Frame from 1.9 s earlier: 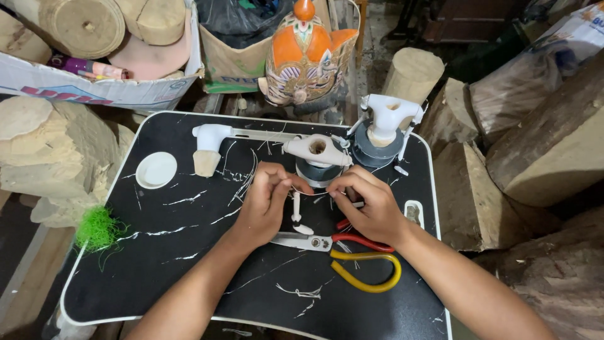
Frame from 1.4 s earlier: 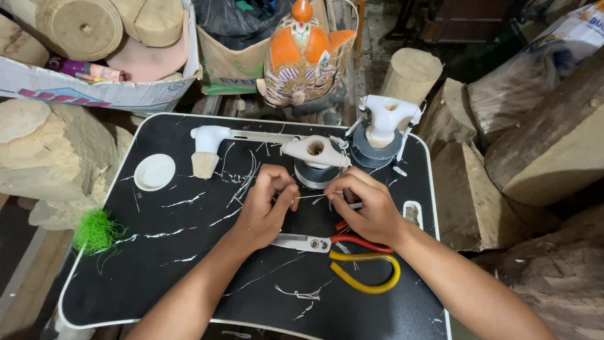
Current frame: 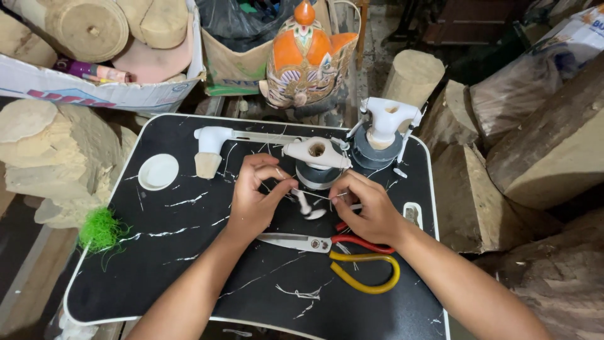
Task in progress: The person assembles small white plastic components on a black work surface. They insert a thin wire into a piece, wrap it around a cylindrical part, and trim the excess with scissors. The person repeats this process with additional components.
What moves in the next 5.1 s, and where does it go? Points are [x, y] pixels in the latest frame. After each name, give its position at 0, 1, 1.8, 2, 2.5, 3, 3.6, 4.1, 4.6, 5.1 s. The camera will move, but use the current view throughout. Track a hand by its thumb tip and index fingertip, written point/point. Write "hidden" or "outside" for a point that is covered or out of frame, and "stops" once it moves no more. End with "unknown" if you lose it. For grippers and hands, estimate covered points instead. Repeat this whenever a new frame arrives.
scissors with red and yellow handles: [329, 246] [329, 246] [329, 246] [329, 246] [326, 244] [320, 248] [310, 257] [322, 210] [324, 215] [326, 213]
small white jointed puppet arm with string: [306, 207] [306, 213] [295, 208] [292, 207] [284, 193] [277, 188] [265, 177] stops
left hand: [293, 181]/[274, 164] [313, 208]/[289, 166] [303, 189]/[302, 181] [299, 185]/[299, 179] [284, 172]/[283, 169] [272, 164]/[270, 162] [253, 150]/[254, 148] [244, 148]/[247, 148] [244, 150]/[243, 147] [249, 151]/[246, 149]
right hand: [332, 196]/[331, 196] [338, 189]/[337, 187] [336, 197]/[334, 188] [326, 232]/[325, 214] [336, 266]/[330, 225] [337, 264]/[329, 229] [345, 264]/[312, 231] [340, 249]/[305, 217] [367, 241]/[322, 240] [363, 239]/[325, 242]

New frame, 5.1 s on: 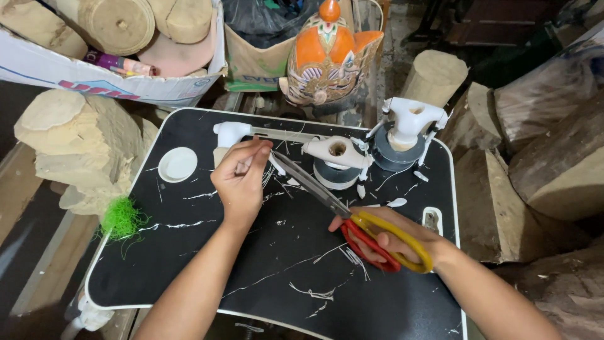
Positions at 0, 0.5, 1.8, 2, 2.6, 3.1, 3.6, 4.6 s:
scissors with red and yellow handles: [347, 214] [347, 212] [350, 213] [347, 215] [342, 226] [322, 246] stops
small white jointed puppet arm with string: [280, 171] [285, 175] [281, 176] [274, 170] [241, 166] [270, 183] [321, 220] [339, 207]
left hand: [269, 148]/[265, 146] [276, 152]/[274, 149] [268, 151]/[270, 150] [258, 145]/[258, 142] [234, 137]/[229, 132] [274, 154]/[268, 147] [332, 211]/[313, 196] [334, 211]/[337, 198]
right hand: [386, 243]/[343, 244] [382, 230]/[346, 243] [385, 232]/[336, 234] [354, 240]/[339, 221] [353, 249]/[339, 214] [341, 249]/[333, 237] [336, 215]/[331, 203] [337, 216]/[337, 206]

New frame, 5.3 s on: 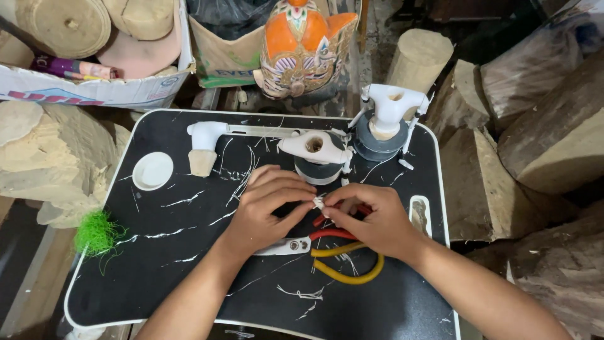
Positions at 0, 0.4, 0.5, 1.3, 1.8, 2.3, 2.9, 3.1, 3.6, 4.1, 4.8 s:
small white jointed puppet arm with string: [319, 203] [325, 211] [325, 211] [323, 216] [327, 209] [326, 211] [334, 218] [336, 218] [339, 208] [334, 204] [329, 213]
right hand: [323, 213]/[323, 202] [329, 204]/[320, 197] [328, 205]/[320, 198] [331, 207]/[328, 200] [331, 206]/[330, 202] [330, 207]/[330, 204] [327, 221]/[326, 197] [319, 222]/[319, 204] [328, 209]/[329, 196] [335, 252]/[329, 235] [341, 265]/[328, 235]

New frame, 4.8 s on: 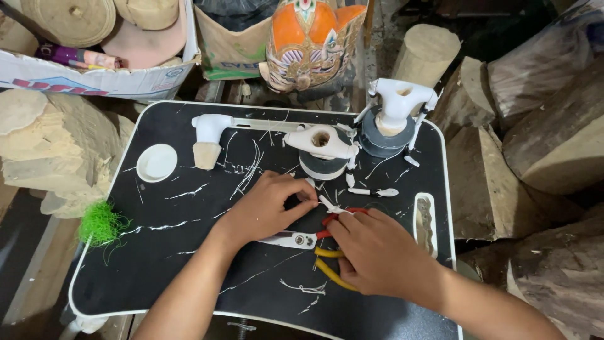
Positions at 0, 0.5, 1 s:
scissors with red and yellow handles: [313, 242] [306, 240] [299, 242]
small white jointed puppet arm with string: [333, 208] [323, 198] [316, 197]
left hand: [316, 204]/[315, 205] [314, 202]/[314, 205] [301, 193]/[302, 195]
right hand: [344, 259]/[332, 229] [326, 244]/[322, 230] [325, 263]/[319, 230]

